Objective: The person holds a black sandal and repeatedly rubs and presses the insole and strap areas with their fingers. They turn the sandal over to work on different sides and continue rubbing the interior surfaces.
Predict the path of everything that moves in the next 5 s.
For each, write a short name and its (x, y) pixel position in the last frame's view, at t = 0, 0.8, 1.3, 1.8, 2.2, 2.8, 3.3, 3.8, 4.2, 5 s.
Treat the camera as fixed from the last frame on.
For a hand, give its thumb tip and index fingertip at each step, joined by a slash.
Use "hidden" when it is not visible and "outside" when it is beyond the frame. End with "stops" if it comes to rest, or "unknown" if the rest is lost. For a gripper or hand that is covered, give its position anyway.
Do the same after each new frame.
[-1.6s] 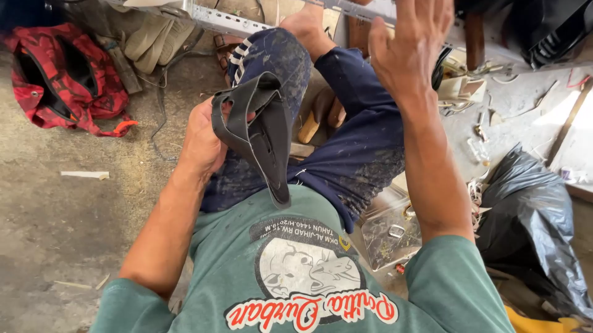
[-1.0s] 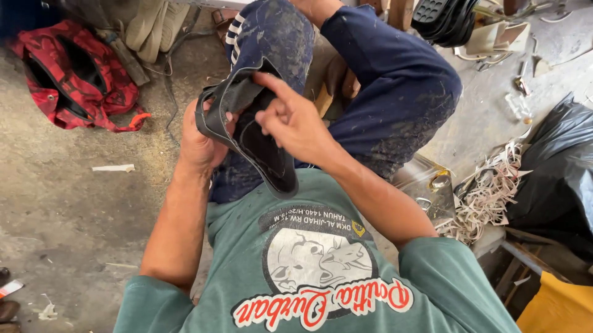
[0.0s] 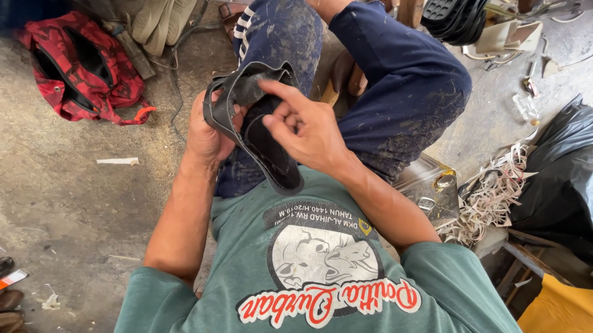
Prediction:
black leather sandal upper: (255, 123) (254, 116) (266, 113) (264, 114) (260, 120) (256, 116) (261, 108) (260, 111) (259, 112) (274, 111)
left hand: (240, 105)/(241, 92) (244, 106)/(240, 88) (243, 99)/(240, 87) (236, 98)/(235, 85) (206, 65)/(220, 89) (216, 65)/(225, 79) (221, 62)/(226, 71) (220, 69)/(227, 76) (222, 69)/(225, 83) (233, 61)/(243, 58)
right hand: (268, 118)/(262, 83) (259, 116)/(246, 84) unknown

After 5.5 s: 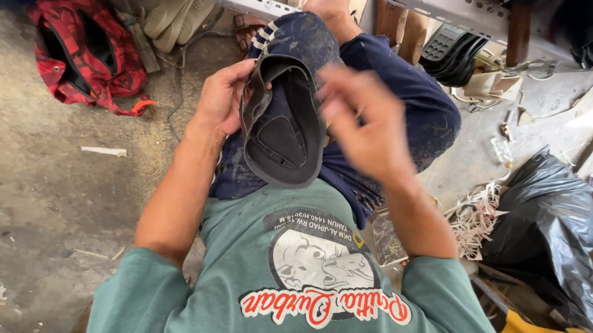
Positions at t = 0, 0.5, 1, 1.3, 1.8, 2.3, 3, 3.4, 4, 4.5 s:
black leather sandal upper: (281, 125) (277, 123) (279, 116) (278, 116) (282, 98) (278, 98) (280, 98) (277, 98) (277, 100) (283, 97)
left hand: (252, 64)/(265, 70) (252, 66)/(266, 71) (249, 66)/(265, 67) (247, 65)/(264, 68) (220, 122)/(253, 105) (273, 162)/(270, 125) (275, 158)/(275, 127) (266, 154)/(269, 128) (277, 156)/(282, 149) (272, 155)/(270, 169)
right hand: (330, 105)/(324, 74) (277, 137)/(275, 103) (257, 154)/(248, 129) (277, 138)/(272, 112) (320, 102)/(372, 68) (286, 156)/(318, 113) (291, 156)/(333, 114) (282, 156)/(291, 132) (272, 158)/(298, 102) (284, 155)/(319, 95)

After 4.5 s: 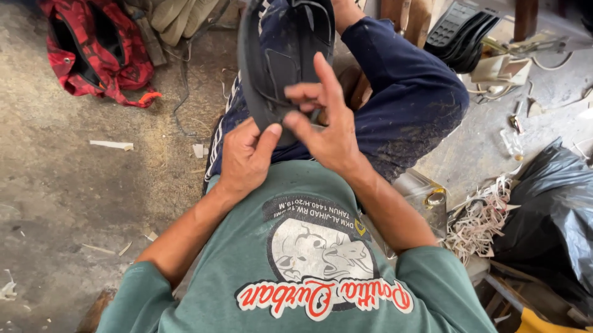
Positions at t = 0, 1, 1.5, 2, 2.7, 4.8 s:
black leather sandal upper: (284, 68) (267, 75) (269, 88) (271, 85) (266, 105) (259, 77)
left hand: (274, 128)/(272, 144) (280, 139)/(281, 155) (274, 141)/(274, 161) (297, 145)/(297, 146) (266, 79)/(269, 77) (273, 46)/(269, 54)
right hand: (285, 126)/(319, 63) (277, 108)/(291, 58) (293, 119)/(299, 76) (292, 135)/(302, 84) (332, 111)/(364, 69) outside

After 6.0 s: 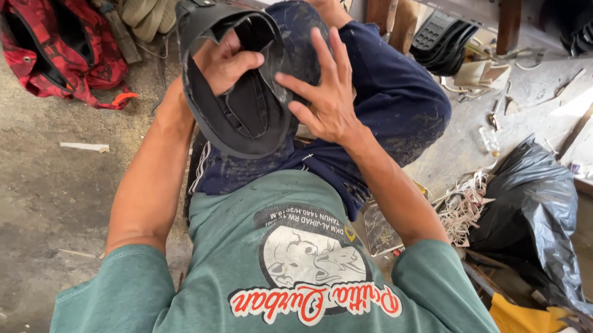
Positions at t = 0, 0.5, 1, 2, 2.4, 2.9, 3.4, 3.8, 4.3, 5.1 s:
black leather sandal upper: (238, 88) (237, 89) (239, 87) (232, 81) (236, 84) (235, 86) (234, 115) (246, 157) (236, 172) (231, 165)
left hand: (262, 55)/(270, 23) (261, 55)/(267, 23) (259, 56)/(265, 42) (253, 42)/(266, 36) (256, 44)/(265, 50) (248, 42)/(258, 20) (267, 63)/(269, 81) (285, 102)/(285, 113) (270, 116)/(273, 116) (276, 141)/(282, 133)
right hand: (290, 110)/(276, 85) (346, 73)/(355, 47) unknown

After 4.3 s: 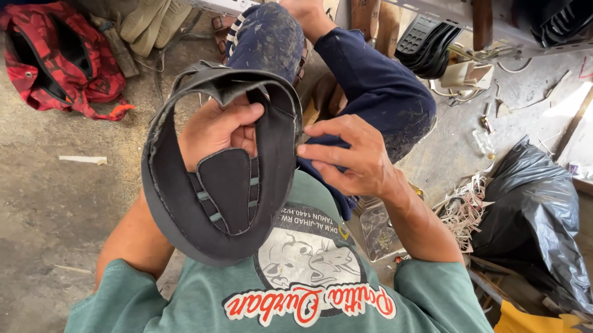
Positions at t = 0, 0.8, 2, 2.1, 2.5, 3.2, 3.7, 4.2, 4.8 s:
black leather sandal upper: (224, 166) (218, 158) (212, 154) (214, 155) (218, 134) (200, 86) (219, 81) (213, 71) (219, 65)
left hand: (256, 112)/(260, 113) (261, 134)/(268, 127) (228, 126)/(238, 106) (244, 128)/(256, 98) (237, 108)/(253, 117) (217, 71)/(236, 74) (244, 66)/(223, 33) (244, 58)/(197, 69) (223, 42)/(242, 59)
right hand: (316, 159)/(299, 150) (305, 167)/(292, 121) (304, 191)/(317, 111) (291, 166)/(325, 98) (287, 120)/(338, 74) (252, 108)/(256, 60) outside unknown

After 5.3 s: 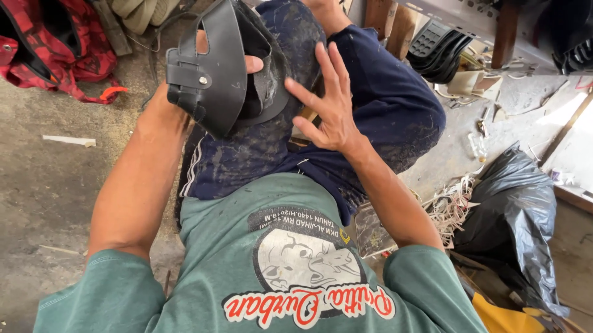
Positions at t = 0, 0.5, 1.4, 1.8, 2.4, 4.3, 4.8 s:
black leather sandal upper: (225, 70) (224, 70) (225, 64) (220, 78) (228, 78) (253, 79) (251, 76)
left hand: (260, 61)/(215, 67) (262, 62)/(254, 13) (263, 77)/(252, 78) (268, 87)/(260, 89) (261, 85)/(259, 88) (235, 64)/(253, 70) (224, 59)/(247, 65)
right hand: (295, 119)/(287, 81) (293, 131)/(282, 102) (394, 20)/outside outside (292, 104)/(279, 69) unknown

